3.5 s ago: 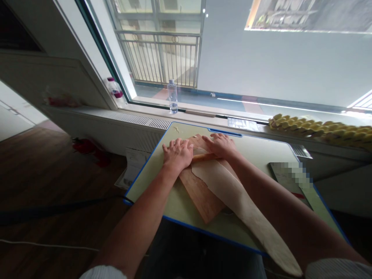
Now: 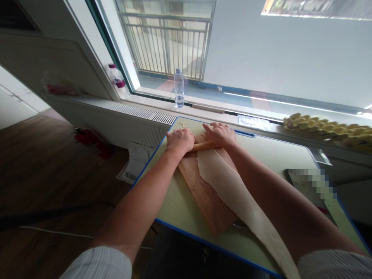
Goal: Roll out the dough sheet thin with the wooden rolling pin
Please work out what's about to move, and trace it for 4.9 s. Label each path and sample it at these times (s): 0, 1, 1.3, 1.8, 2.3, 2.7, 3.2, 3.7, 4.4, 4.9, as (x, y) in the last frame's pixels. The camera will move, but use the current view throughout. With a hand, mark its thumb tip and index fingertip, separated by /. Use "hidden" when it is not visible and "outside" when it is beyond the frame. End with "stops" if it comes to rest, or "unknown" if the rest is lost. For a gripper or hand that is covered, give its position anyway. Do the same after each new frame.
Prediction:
wooden rolling pin: (201, 146) (200, 145) (200, 146) (203, 149) (208, 156) (211, 162) (211, 167) (208, 159) (205, 150) (204, 147)
left hand: (190, 133)/(189, 136) (190, 130)/(188, 134) (191, 131)/(189, 134) (194, 139)/(193, 133) (203, 149)/(198, 143) (208, 164)/(202, 150) (211, 170)/(208, 162) (206, 149)/(201, 142) (202, 136)/(198, 132) (200, 129)/(196, 128)

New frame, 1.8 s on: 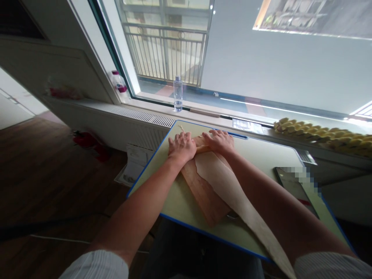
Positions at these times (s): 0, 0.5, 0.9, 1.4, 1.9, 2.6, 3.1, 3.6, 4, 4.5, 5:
wooden rolling pin: (201, 150) (204, 156) (207, 161) (207, 165) (205, 158) (202, 150) (201, 148) (202, 149) (204, 155) (205, 164) (209, 166)
left hand: (192, 140)/(191, 135) (200, 149)/(195, 144) (204, 162)/(200, 150) (207, 167)/(204, 161) (203, 149)/(199, 143) (199, 137)/(196, 134) (198, 131)/(194, 131) (199, 134)/(196, 133) (201, 144)/(200, 138) (199, 161)/(198, 150) (206, 159)/(202, 147)
right hand: (204, 133)/(209, 131) (212, 146)/(212, 146) (217, 151)/(222, 149) (217, 155)/(214, 150) unknown

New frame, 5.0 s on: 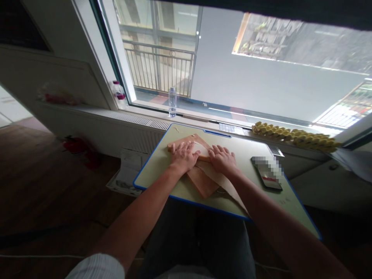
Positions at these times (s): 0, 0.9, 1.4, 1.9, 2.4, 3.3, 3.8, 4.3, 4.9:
wooden rolling pin: (201, 157) (201, 151) (202, 148) (202, 148) (202, 152) (198, 149) (197, 145) stops
left hand: (198, 151)/(195, 143) (201, 138)/(199, 135) (203, 133)/(199, 132) (203, 132)/(199, 133) (200, 139)/(197, 137) (197, 140)/(194, 138) (194, 132)/(192, 132) (193, 128)/(189, 129) (192, 133)/(191, 132)
right hand: (210, 151)/(210, 148) (211, 143)/(210, 141) (213, 133)/(215, 136) (213, 132)/(215, 136) (211, 142)/(211, 142) (208, 139)/(206, 140) unknown

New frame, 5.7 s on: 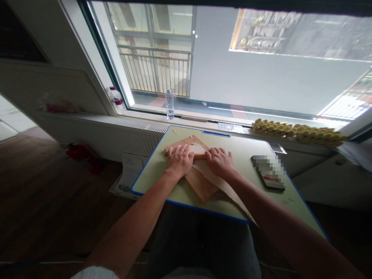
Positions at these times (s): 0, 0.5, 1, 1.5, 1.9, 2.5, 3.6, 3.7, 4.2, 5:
wooden rolling pin: (198, 156) (197, 165) (191, 161) (188, 157) (187, 155) (190, 157) (187, 157) (186, 156) (183, 151) (185, 150)
left hand: (193, 153)/(191, 147) (194, 166)/(191, 162) (194, 159)/(190, 150) (190, 147)/(186, 143) (188, 144)/(184, 140) (190, 150)/(187, 145) (189, 156)/(185, 149) (188, 153)/(184, 148) (181, 142)/(179, 141) (179, 143)/(180, 142)
right hand: (207, 152)/(208, 153) (209, 166)/(208, 162) (198, 150)/(196, 145) (193, 139)/(191, 137) (191, 132)/(197, 133) (195, 141)/(199, 138) (194, 143)/(197, 138) (193, 143)/(194, 138) (189, 138)/(191, 135) (192, 141)/(195, 137)

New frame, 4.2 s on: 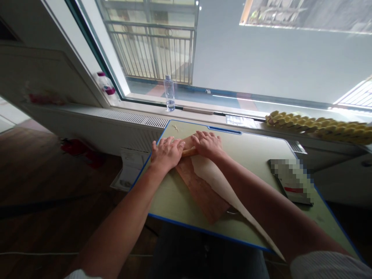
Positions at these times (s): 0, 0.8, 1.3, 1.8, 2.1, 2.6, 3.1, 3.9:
wooden rolling pin: (186, 153) (189, 152) (192, 157) (191, 154) (191, 152) (190, 150) (191, 148) (190, 145)
left hand: (184, 143)/(181, 141) (181, 144)/(182, 142) (182, 148)/(184, 142) (183, 145)/(184, 139) (185, 141)/(183, 136) (187, 138)/(183, 133) (188, 134)/(184, 132) (187, 128)/(183, 129)
right hand: (193, 137)/(195, 133) (196, 142)/(200, 136) (202, 145)/(207, 139) (202, 141)/(205, 135) (201, 139)/(204, 134) (200, 134)/(203, 133) (202, 131)/(205, 130) (200, 121)/(206, 127)

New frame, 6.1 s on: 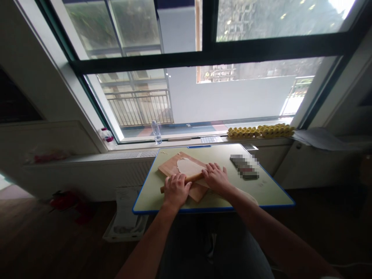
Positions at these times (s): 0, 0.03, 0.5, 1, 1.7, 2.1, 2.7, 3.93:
wooden rolling pin: (190, 179) (190, 178) (188, 172) (185, 170) (190, 178) (189, 171) (187, 167) (188, 170)
left hand: (190, 182)/(188, 179) (191, 182)/(188, 178) (188, 168)/(184, 164) (186, 163)/(182, 160) (190, 181)/(188, 172) (189, 166)/(186, 163) (187, 157)/(184, 155) (189, 164)/(185, 160)
right hand: (204, 170)/(203, 167) (203, 170)/(203, 166) (196, 162)/(198, 162) (195, 161)/(197, 161) (200, 179)/(204, 167) (197, 164)/(199, 162) (193, 155)/(195, 153) (193, 160)/(197, 159)

